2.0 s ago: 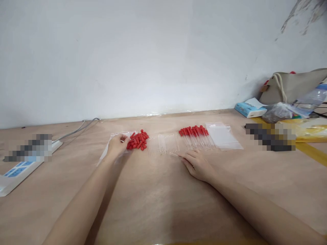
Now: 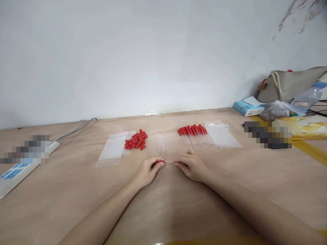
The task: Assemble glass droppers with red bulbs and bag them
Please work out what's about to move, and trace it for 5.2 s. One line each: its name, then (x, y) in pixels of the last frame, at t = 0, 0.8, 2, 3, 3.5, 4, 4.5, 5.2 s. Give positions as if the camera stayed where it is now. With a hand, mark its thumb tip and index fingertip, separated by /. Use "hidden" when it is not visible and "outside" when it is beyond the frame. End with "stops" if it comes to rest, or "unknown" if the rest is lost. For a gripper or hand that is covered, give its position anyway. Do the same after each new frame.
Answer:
red rubber bulb: hidden hidden hidden (136, 141) (157, 163) (160, 164) (161, 169) (166, 158)
clear glass dropper tube: hidden hidden hidden (177, 154) (177, 160) (173, 163) (173, 167) (176, 162)
left hand: (164, 163)/(166, 164) (165, 164)/(168, 163) (163, 167)/(166, 164) (140, 141)/(139, 142) (161, 166)/(163, 161) (163, 165)/(165, 166) (166, 170)/(167, 172) (161, 165)/(163, 159)
right hand: (178, 163)/(174, 165) (175, 164)/(175, 167) (178, 140)/(180, 143) (185, 159)/(179, 157) (184, 162)/(180, 162) (179, 166)/(175, 166) (180, 166)/(174, 167) (180, 162)/(180, 165)

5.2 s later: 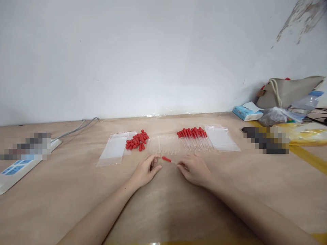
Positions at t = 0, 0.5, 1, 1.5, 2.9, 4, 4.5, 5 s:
red rubber bulb: (167, 159) (180, 133) (179, 134) (179, 134) hidden hidden hidden hidden
clear glass dropper tube: (176, 163) (183, 140) hidden hidden hidden hidden hidden hidden
red rubber bulb: hidden hidden hidden hidden (162, 161) (160, 168) (161, 172) (167, 160)
clear glass dropper tube: hidden hidden hidden (176, 154) (173, 165) (171, 169) (172, 172) (177, 165)
left hand: (161, 166)/(163, 160) (160, 167)/(162, 167) (160, 167)/(162, 167) (146, 153)/(146, 154) (161, 164)/(161, 160) (164, 169)/(166, 169) (166, 174)/(168, 174) (159, 167)/(160, 161)
right hand: (180, 163)/(180, 167) (182, 138)/(186, 145) (179, 143)/(181, 146) (182, 158)/(181, 158) (180, 167)/(176, 167) (178, 170)/(173, 170) (178, 170)/(175, 172) (180, 165)/(180, 169)

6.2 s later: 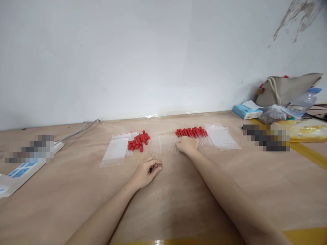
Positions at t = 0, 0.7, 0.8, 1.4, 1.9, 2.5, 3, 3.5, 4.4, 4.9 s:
red rubber bulb: hidden (141, 148) (148, 152) (162, 163) (162, 165) (164, 171) (164, 169) (180, 131) hidden hidden
clear glass dropper tube: hidden (176, 157) (178, 159) (175, 162) (173, 165) (173, 170) (172, 169) (186, 137) hidden hidden
left hand: (161, 168)/(163, 166) (143, 152)/(142, 151) (147, 156)/(148, 152) (163, 165)/(166, 163) (165, 167)/(167, 166) (168, 172)/(170, 175) (166, 171)/(169, 170) (162, 166)/(164, 165) stops
right hand: (179, 142)/(181, 145) (184, 162)/(178, 159) (185, 161)/(180, 160) (182, 165)/(179, 165) (179, 169)/(175, 169) (180, 170)/(175, 170) (176, 170)/(175, 172) (185, 138)/(186, 143) (179, 142)/(180, 144) (181, 148)/(181, 149)

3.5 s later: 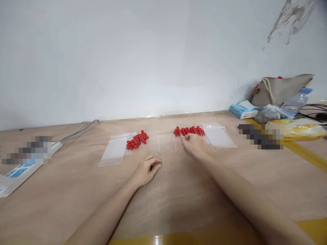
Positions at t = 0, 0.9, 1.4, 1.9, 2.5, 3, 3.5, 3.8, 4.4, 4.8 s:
red rubber bulb: hidden hidden hidden hidden hidden hidden (152, 162) (158, 162) (160, 165) (162, 169)
clear glass dropper tube: hidden hidden hidden (177, 158) (176, 158) (176, 158) (176, 159) (176, 160) (172, 165) (171, 168)
left hand: (161, 165)/(163, 164) (160, 165)/(163, 164) (160, 166)/(163, 164) (141, 150)/(139, 150) (136, 147)/(136, 149) (136, 151)/(139, 151) (155, 165)/(157, 162) (159, 163)/(163, 163) (164, 166)/(166, 167) (165, 169)/(167, 172)
right hand: (183, 137)/(185, 142) (177, 141)/(178, 144) (179, 146)/(179, 148) (184, 161)/(178, 159) (184, 162)/(178, 159) (184, 162)/(179, 160) (184, 162)/(179, 161) (183, 163)/(179, 162) (179, 167)/(172, 165) (179, 167)/(172, 167)

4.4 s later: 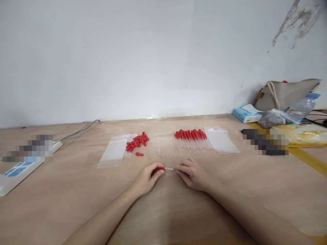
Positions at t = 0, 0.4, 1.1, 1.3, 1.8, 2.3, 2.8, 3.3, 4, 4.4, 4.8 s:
red rubber bulb: (160, 169) (162, 174) (164, 167) (177, 142) (174, 137) stops
clear glass dropper tube: (172, 169) (171, 172) (173, 168) (183, 150) (181, 149) (179, 147) stops
red rubber bulb: (139, 154) (139, 154) (139, 154) (139, 154) (139, 154) (139, 154) (138, 155) (161, 167) (162, 175) (161, 175) (169, 157)
clear glass dropper tube: hidden hidden hidden hidden hidden hidden (175, 157) (172, 165) (172, 173) stops
left hand: (163, 170)/(165, 171) (164, 173)/(167, 176) (161, 169)/(163, 163) (160, 168)/(159, 166) (160, 170)/(161, 170) (154, 165)/(155, 163) (142, 155)/(142, 156) (163, 169)/(166, 169) (165, 174)/(167, 177) (165, 176)/(167, 178) (164, 174)/(169, 171)
right hand: (179, 172)/(172, 169) (179, 171)/(172, 171) (178, 169)/(179, 172) (184, 151)/(184, 157) (175, 141)/(178, 142) (180, 147)/(179, 150) (182, 160)/(178, 158) (181, 168)/(177, 168) (179, 171)/(173, 172) (177, 173)/(174, 175) (175, 171)/(175, 177)

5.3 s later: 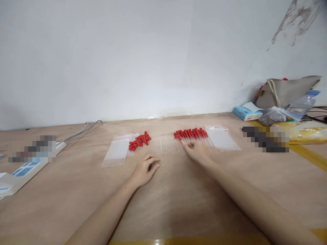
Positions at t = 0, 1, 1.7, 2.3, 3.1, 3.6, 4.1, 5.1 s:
red rubber bulb: hidden hidden hidden (130, 141) (164, 161) (159, 163) (160, 164) (161, 169)
clear glass dropper tube: hidden hidden (172, 167) (173, 167) (176, 157) (172, 163) (172, 162) (171, 169)
left hand: (158, 165)/(161, 161) (158, 165)/(161, 162) (129, 142)/(128, 140) (131, 143)/(132, 142) (163, 163)/(164, 159) (163, 164)/(164, 161) (163, 164)/(164, 162) (164, 169)/(166, 170)
right hand: (185, 145)/(187, 151) (175, 144)/(177, 148) (181, 168)/(180, 170) (182, 168)/(180, 170) (186, 161)/(179, 158) (180, 168)/(175, 166) (180, 167)/(176, 165) (180, 170)/(174, 169)

